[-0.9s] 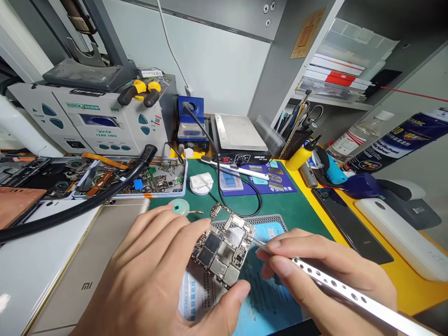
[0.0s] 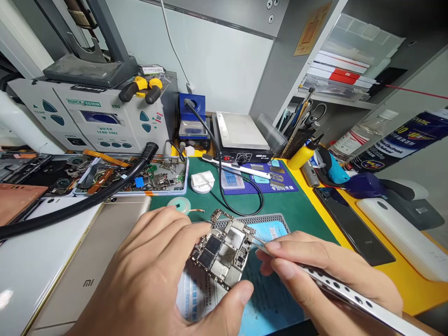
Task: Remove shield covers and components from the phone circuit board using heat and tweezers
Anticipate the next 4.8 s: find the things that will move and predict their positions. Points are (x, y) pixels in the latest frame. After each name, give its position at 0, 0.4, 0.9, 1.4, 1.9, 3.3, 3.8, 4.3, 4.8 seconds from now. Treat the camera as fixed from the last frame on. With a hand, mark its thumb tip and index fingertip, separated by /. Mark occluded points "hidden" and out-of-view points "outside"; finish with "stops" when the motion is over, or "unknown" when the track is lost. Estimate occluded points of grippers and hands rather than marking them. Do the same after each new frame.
perforated metal tweezers: (339, 290) (340, 290) (334, 302) (332, 305) (326, 304) (326, 301) (326, 300) (324, 299) (319, 306)
left hand: (225, 267)/(216, 238) (226, 261)/(218, 234) (227, 266)/(219, 235) (228, 266)/(219, 235) (228, 264)/(222, 239) (227, 268)/(217, 234) (229, 267)/(217, 231) (228, 265)/(218, 230) (225, 267)/(222, 230)
right hand: (275, 260)/(263, 259) (281, 259)/(268, 258) (274, 272)/(261, 270) (238, 268)/(236, 244) (273, 278)/(258, 274) (277, 275)/(260, 271) (274, 270)/(257, 268) (274, 270)/(260, 270) (271, 276)/(254, 276)

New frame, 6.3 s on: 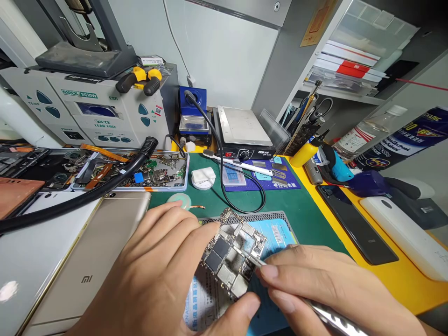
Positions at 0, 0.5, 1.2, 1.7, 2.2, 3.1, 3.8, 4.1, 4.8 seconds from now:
phone circuit board: (232, 254) (233, 253) (233, 250) (233, 251) (233, 251) (233, 251) (235, 254) (238, 260) (236, 266)
perforated metal tweezers: (326, 314) (329, 312) (346, 290) (344, 290) (340, 285) (345, 282) (348, 284) (349, 283) (349, 271)
left hand: (227, 268)/(224, 236) (229, 271)/(224, 234) (228, 268)/(224, 230) (223, 266)/(225, 233) (222, 268)/(224, 232) (225, 267)/(228, 234) (227, 268)/(229, 234) (227, 277)/(230, 240) (231, 282)/(236, 237)
right hand: (271, 284)/(256, 280) (271, 290)/(259, 278) (285, 259)/(274, 253) (283, 259)/(272, 255) (285, 260)/(273, 251) (283, 249)/(273, 248) (284, 260)/(273, 249) (282, 253)/(272, 248) (267, 250)/(265, 263)

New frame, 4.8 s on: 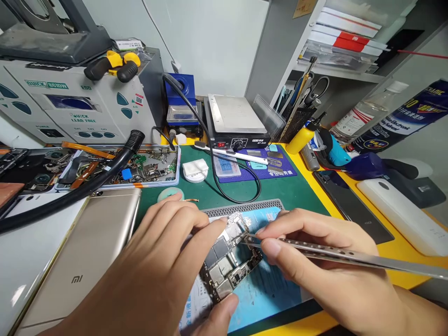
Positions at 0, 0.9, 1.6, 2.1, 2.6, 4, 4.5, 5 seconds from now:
perforated metal tweezers: (343, 255) (344, 261) (349, 258) (352, 256) (350, 255) (327, 216) (313, 212) (302, 210)
left hand: (225, 273)/(229, 228) (223, 273)/(236, 235) (222, 275)/(235, 239) (221, 274)/(237, 237) (219, 274)/(237, 237) (219, 273)/(219, 233) (208, 272)/(223, 234) (212, 271)/(223, 234)
right hand: (260, 239)/(258, 252) (259, 242)/(262, 253) (261, 237)/(263, 249) (259, 237)/(261, 249) (259, 234)/(261, 246) (263, 236)/(287, 231) (262, 230)/(260, 225) (259, 234)/(257, 229)

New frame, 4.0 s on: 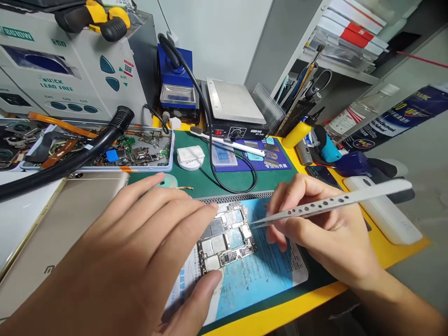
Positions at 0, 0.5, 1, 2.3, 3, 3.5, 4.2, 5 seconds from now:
phone circuit board: (225, 237) (225, 240) (224, 242) (223, 244) stops
perforated metal tweezers: (329, 203) (316, 200) (305, 197) (307, 198) (314, 200) (321, 208) (317, 230) hidden
left hand: (215, 260)/(217, 221) (204, 260)/(222, 221) (208, 258)/(222, 222) (207, 260)/(221, 220) (206, 264)/(221, 226) (209, 265)/(222, 225) (210, 262)/(221, 217) (210, 262)/(205, 239)
right hand: (262, 223)/(288, 219) (262, 218)/(260, 213) (259, 221)/(257, 217) (248, 223)/(244, 224) (250, 226)/(249, 230) (258, 226)/(260, 219) (338, 158)/(280, 201) unknown

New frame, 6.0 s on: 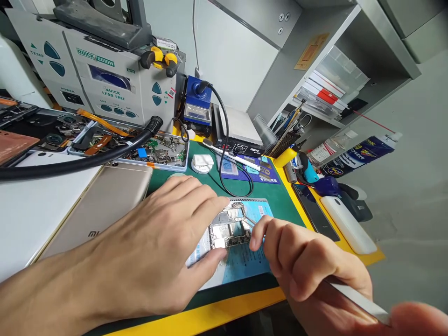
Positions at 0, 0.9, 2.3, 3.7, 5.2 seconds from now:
perforated metal tweezers: (315, 274) (297, 203) (263, 187) (252, 189) (287, 190)
left hand: (220, 238)/(225, 220) (220, 239)/(217, 227) (221, 237)/(229, 210) (217, 237)/(232, 205) (212, 239)/(227, 206)

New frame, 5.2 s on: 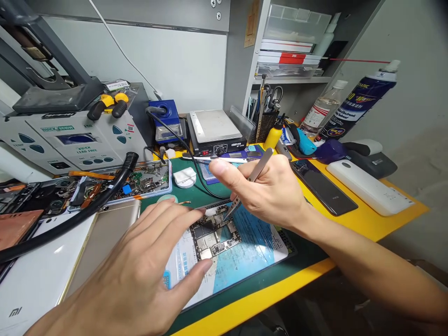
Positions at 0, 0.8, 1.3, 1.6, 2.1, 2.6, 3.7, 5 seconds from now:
phone circuit board: (215, 234) (213, 233) (214, 233) (215, 233) (213, 234) (207, 241) hidden (217, 236)
perforated metal tweezers: (246, 187) (257, 196) (255, 198) (252, 188) (244, 194) (228, 208) (158, 244) (272, 177)
right hand: (205, 162)/(250, 206) (259, 151)/(268, 183) (250, 163)/(268, 187) (248, 190)/(245, 190) (221, 201)/(241, 214) (173, 203)/(237, 221) (136, 242)/(188, 241) (251, 150)/(264, 197)

